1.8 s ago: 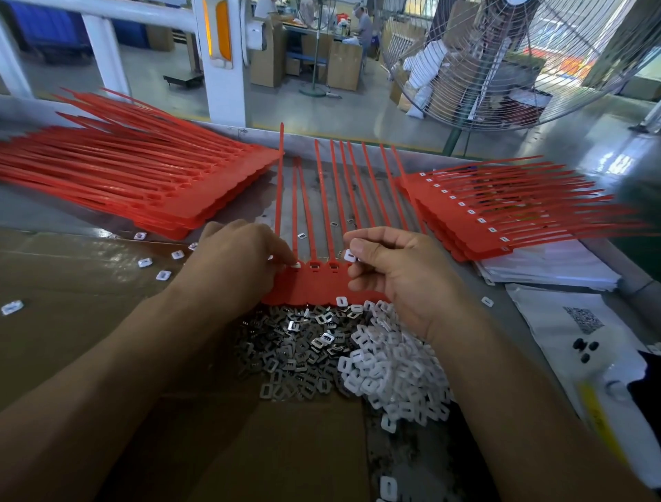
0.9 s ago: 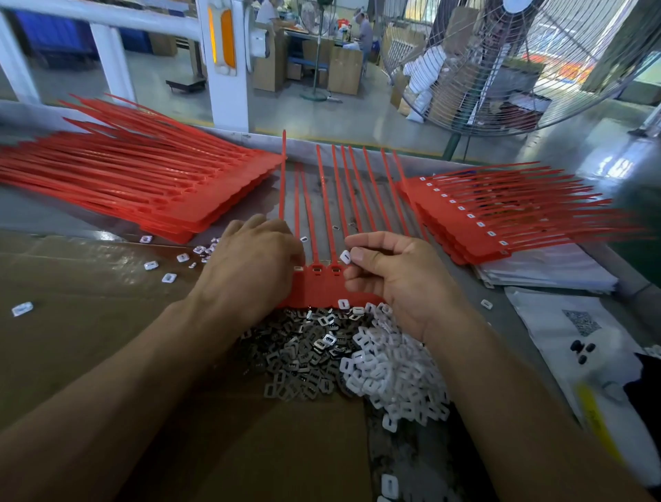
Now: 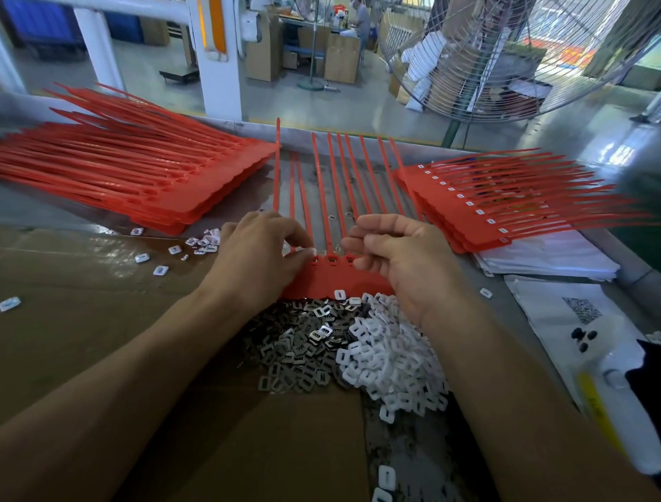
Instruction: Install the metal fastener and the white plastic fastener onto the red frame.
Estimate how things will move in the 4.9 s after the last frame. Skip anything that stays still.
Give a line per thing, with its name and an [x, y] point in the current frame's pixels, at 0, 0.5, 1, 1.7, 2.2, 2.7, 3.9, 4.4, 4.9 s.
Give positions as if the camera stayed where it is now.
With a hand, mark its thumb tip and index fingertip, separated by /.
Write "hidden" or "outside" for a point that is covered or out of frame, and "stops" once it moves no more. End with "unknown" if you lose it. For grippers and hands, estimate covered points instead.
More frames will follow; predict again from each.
white plastic fastener: hidden hidden hidden hidden hidden [359, 235] [331, 256] stops
left hand: [317, 247]/[312, 244] [313, 252]/[311, 241] [312, 260]/[326, 249] [311, 259]/[325, 254] [310, 261]/[319, 251] [309, 255]/[326, 249] [304, 257]/[325, 250] stops
right hand: [366, 246]/[355, 228] [362, 241]/[361, 224] [360, 239]/[359, 227] [358, 244]/[354, 231] [366, 236]/[358, 229] [357, 239]/[354, 230] [331, 241]/[330, 247] [329, 250]/[328, 248] [330, 247]/[329, 249]

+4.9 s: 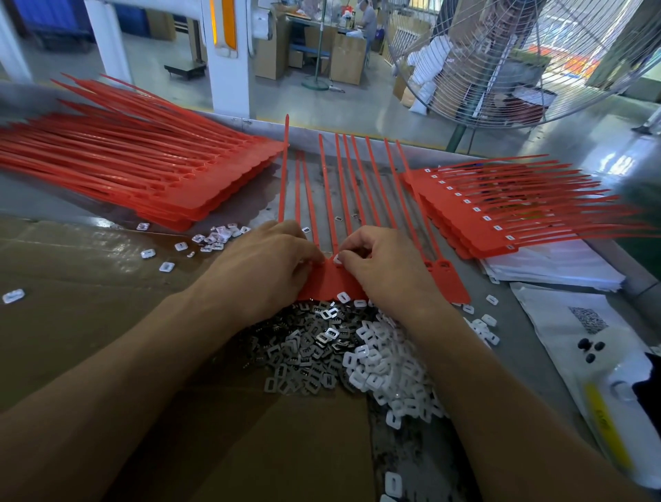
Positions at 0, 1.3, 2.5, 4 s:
white plastic fastener: [344, 297] [344, 297] hidden [355, 261]
left hand: [311, 258]/[332, 252] [309, 261]/[330, 253] [314, 261]/[329, 253] [313, 266]/[344, 246]
right hand: [338, 249]/[336, 251] [353, 256]/[331, 258] [344, 286]/[343, 285] [353, 253]/[354, 257]

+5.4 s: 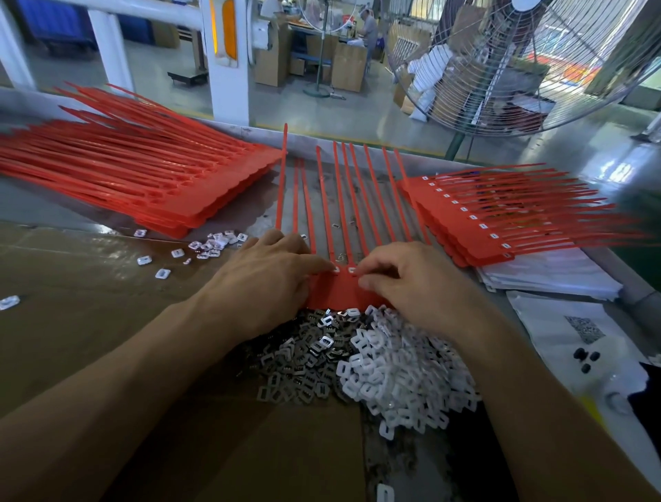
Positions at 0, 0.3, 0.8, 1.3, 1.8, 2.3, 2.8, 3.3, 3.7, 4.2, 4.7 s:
white plastic fastener: [352, 312] [351, 313] [350, 313] [376, 267] [367, 268] stops
white plastic fastener: hidden hidden hidden hidden hidden hidden hidden [369, 313] [368, 312] [365, 300] [371, 271]
right hand: [357, 279]/[350, 274] [344, 311]/[353, 307] [346, 312]/[355, 308] [376, 262]/[373, 260] [369, 264]/[359, 263] [387, 267]/[366, 265] [390, 271]/[362, 269] [365, 301]/[365, 301] [364, 308]/[370, 309] [362, 293]/[366, 295] [369, 272]/[360, 264]

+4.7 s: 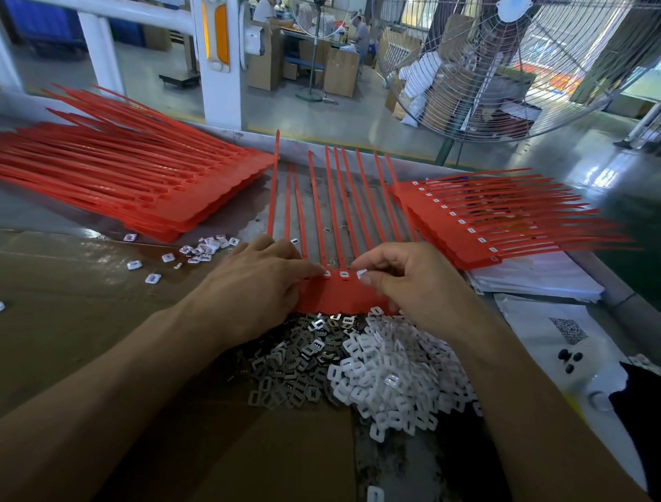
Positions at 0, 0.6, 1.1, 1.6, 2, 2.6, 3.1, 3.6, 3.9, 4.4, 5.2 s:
white plastic fastener: [362, 274] [368, 265] [376, 257] [397, 256] [383, 274] [380, 274] [379, 276] [378, 276] hidden hidden [379, 276]
right hand: [361, 276]/[351, 268] [368, 259]/[362, 259] [376, 259]/[370, 248] [397, 255]/[391, 247] [383, 274]/[375, 264] [385, 270]/[375, 255] [392, 266]/[380, 265] [390, 276]/[381, 285] [389, 274]/[381, 280] [395, 279]/[380, 286] [371, 311]/[362, 298]

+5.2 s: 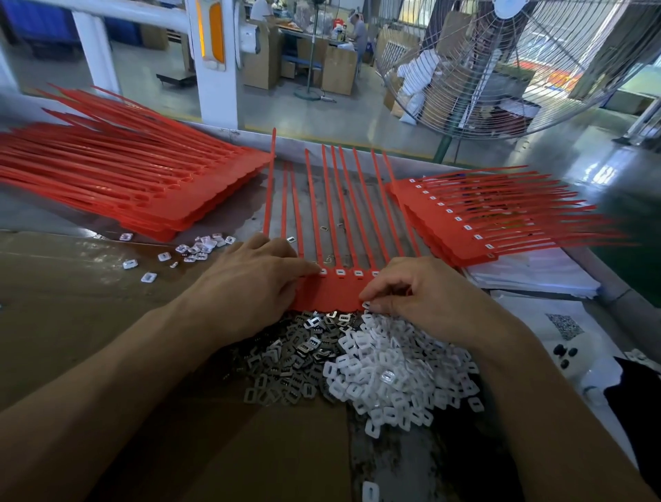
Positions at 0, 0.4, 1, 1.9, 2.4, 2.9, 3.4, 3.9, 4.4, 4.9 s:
white plastic fastener: [367, 305] [365, 306] [365, 304] [409, 255] [395, 274] stops
right hand: [367, 309]/[358, 296] [366, 305]/[360, 298] [364, 310]/[361, 302] [412, 249]/[410, 255] [397, 264]/[393, 271] [398, 259]/[396, 265] [392, 262]/[391, 264] [405, 271]/[386, 270] [411, 271]/[388, 269] [410, 275]/[389, 279]

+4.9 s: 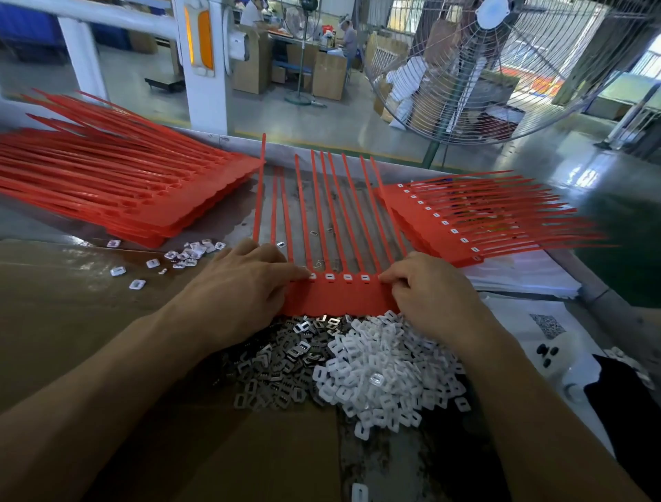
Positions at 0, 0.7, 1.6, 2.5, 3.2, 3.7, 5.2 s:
white plastic fastener: hidden [390, 313] [398, 290] [398, 275] stops
right hand: [398, 279]/[378, 283] [387, 316]/[384, 305] [395, 284]/[397, 280] [402, 265]/[397, 263] [405, 272]/[395, 273] [405, 271]/[396, 274] [409, 280]/[397, 286]

